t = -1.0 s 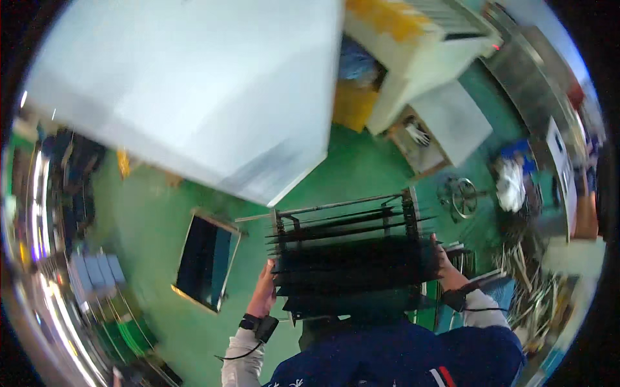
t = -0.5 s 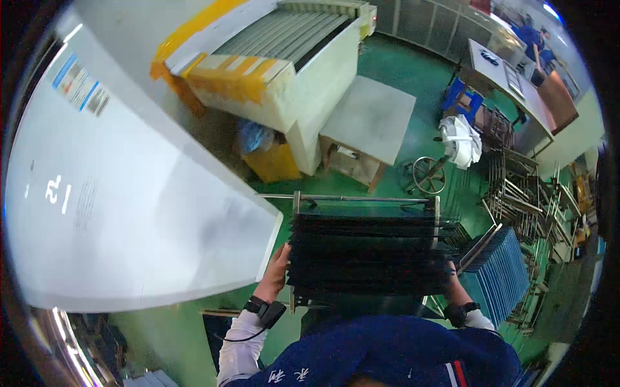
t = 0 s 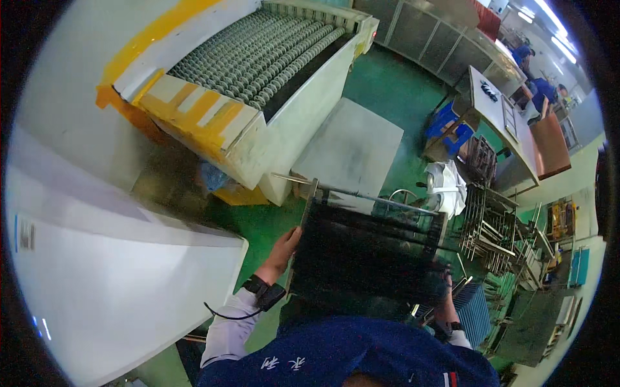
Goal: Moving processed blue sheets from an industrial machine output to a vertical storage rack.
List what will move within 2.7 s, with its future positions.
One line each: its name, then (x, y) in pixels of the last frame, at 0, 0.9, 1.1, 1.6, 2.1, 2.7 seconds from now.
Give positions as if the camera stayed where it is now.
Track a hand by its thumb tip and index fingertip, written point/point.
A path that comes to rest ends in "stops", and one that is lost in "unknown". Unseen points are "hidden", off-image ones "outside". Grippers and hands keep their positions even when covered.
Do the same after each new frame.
metal rack loaded with dark sheets: (368, 253) (362, 160) (354, 149) (354, 139) stops
blue sheet: (354, 303) (396, 164) (387, 148) (374, 134) (371, 133) (377, 92)
left hand: (297, 230)/(303, 229) (317, 175)/(322, 179) (322, 166)/(321, 167) (323, 159)/(324, 160) (323, 166)/(327, 171) (328, 299)/(331, 297)
right hand: (447, 267)/(433, 267) (403, 103)/(398, 115) (385, 91)/(383, 104) (385, 74)/(381, 86) (395, 126)/(388, 120) (412, 57)/(411, 56)

